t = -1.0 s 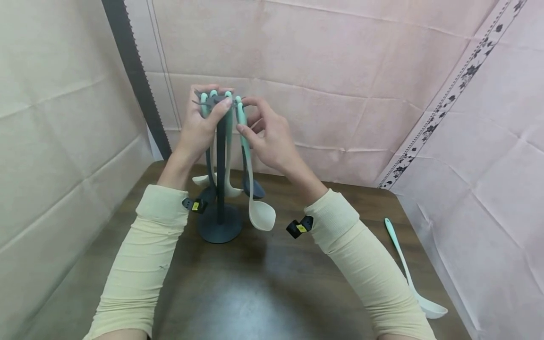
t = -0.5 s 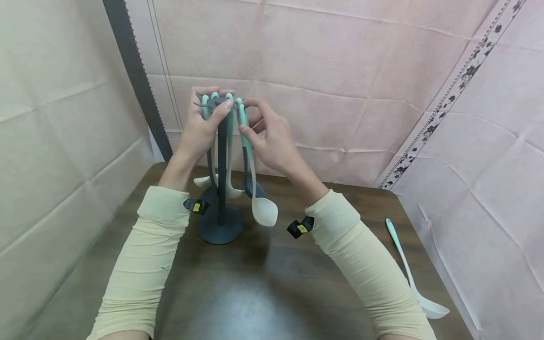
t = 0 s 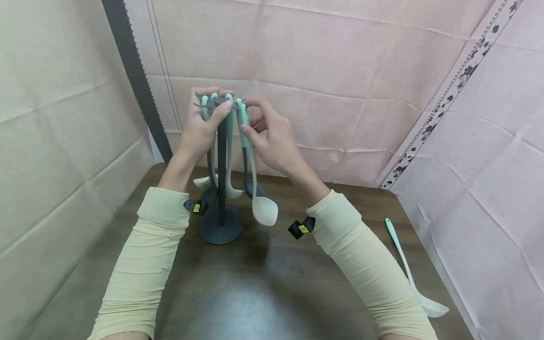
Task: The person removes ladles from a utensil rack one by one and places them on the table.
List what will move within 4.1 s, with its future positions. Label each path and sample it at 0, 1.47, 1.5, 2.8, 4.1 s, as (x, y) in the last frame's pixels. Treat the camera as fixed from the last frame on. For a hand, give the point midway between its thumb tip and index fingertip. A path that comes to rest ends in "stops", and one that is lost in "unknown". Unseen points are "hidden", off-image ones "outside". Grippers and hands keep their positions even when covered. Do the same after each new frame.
white ladle with mint handle: (253, 168) (265, 168) (265, 168) (287, 169) (318, 182)
right hand: (241, 114) (254, 112) (255, 112) (281, 108) (310, 122)

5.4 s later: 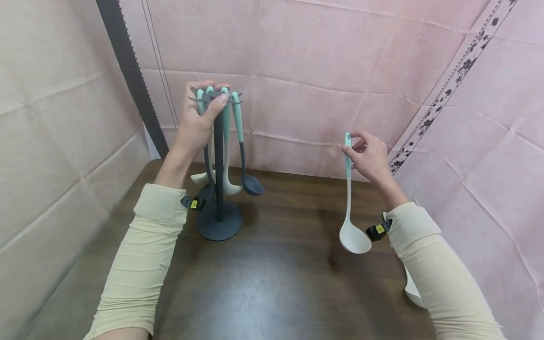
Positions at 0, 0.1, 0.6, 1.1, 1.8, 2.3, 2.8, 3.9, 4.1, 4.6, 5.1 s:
white ladle with mint handle: (349, 198) (350, 200) (359, 211) (366, 225) (374, 244) (372, 247) (374, 249) (373, 253) stops
right hand: (342, 142) (344, 144) (351, 155) (357, 171) (362, 189) (363, 196) (364, 200) (360, 212) stops

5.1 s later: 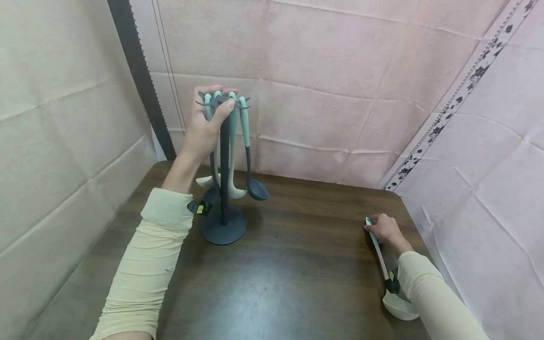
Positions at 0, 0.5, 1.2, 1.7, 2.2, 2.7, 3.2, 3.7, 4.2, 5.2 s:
dark gray ladle with mint handle: (248, 152) (248, 152) (248, 152) (248, 152) (246, 159) (247, 158) (244, 160) (243, 166) stops
left hand: (225, 96) (225, 96) (225, 96) (226, 95) (212, 81) (217, 90) (218, 88) (219, 84) (217, 88) (219, 92)
right hand: (366, 223) (366, 217) (357, 208) (349, 199) (344, 193) (336, 170) (313, 150) (289, 137) (254, 116) (235, 115)

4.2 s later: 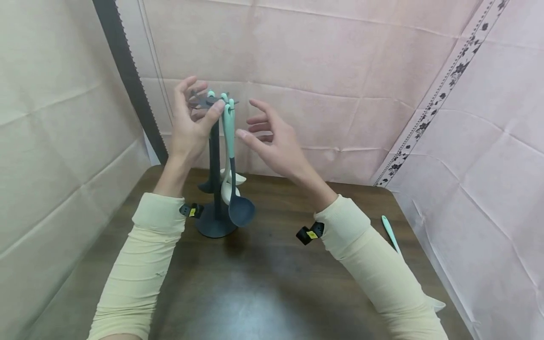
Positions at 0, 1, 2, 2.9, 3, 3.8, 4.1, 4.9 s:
dark gray ladle with mint handle: (233, 165) (232, 168) (239, 169) (239, 170) (239, 170) (244, 171) (249, 174) (268, 179)
right hand: (242, 116) (224, 117) (227, 117) (229, 117) (230, 117) (236, 119) (242, 121) (261, 126)

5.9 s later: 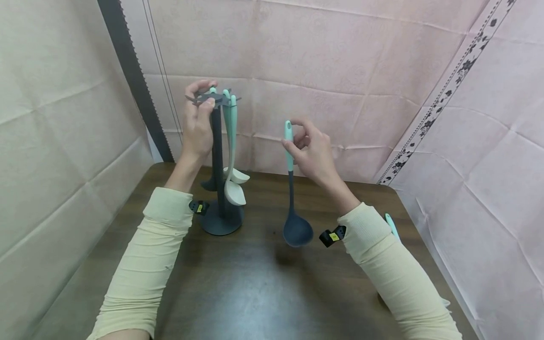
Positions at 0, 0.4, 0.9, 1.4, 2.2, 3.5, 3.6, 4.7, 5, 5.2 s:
dark gray ladle with mint handle: (292, 184) (297, 187) (304, 191) (311, 196) (333, 210) (346, 224) (347, 227) (352, 240) (352, 243) (353, 245)
right hand: (283, 132) (288, 135) (296, 138) (302, 144) (325, 159) (337, 173) (338, 176) (342, 190) (341, 193) (341, 194)

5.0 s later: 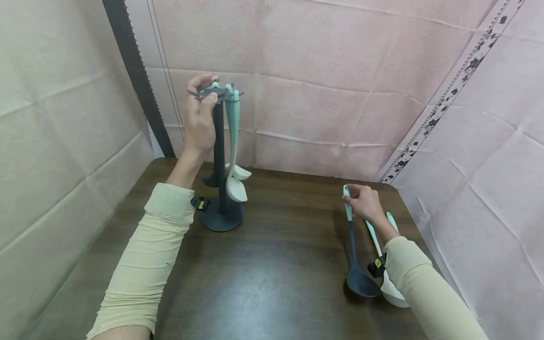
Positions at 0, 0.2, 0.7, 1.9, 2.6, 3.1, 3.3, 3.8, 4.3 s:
dark gray ladle with mint handle: (353, 242) (354, 244) (353, 245) (354, 254) stops
right hand: (343, 191) (342, 192) (343, 195) (343, 208) (343, 212) (342, 213) (342, 213) (342, 214) (340, 202)

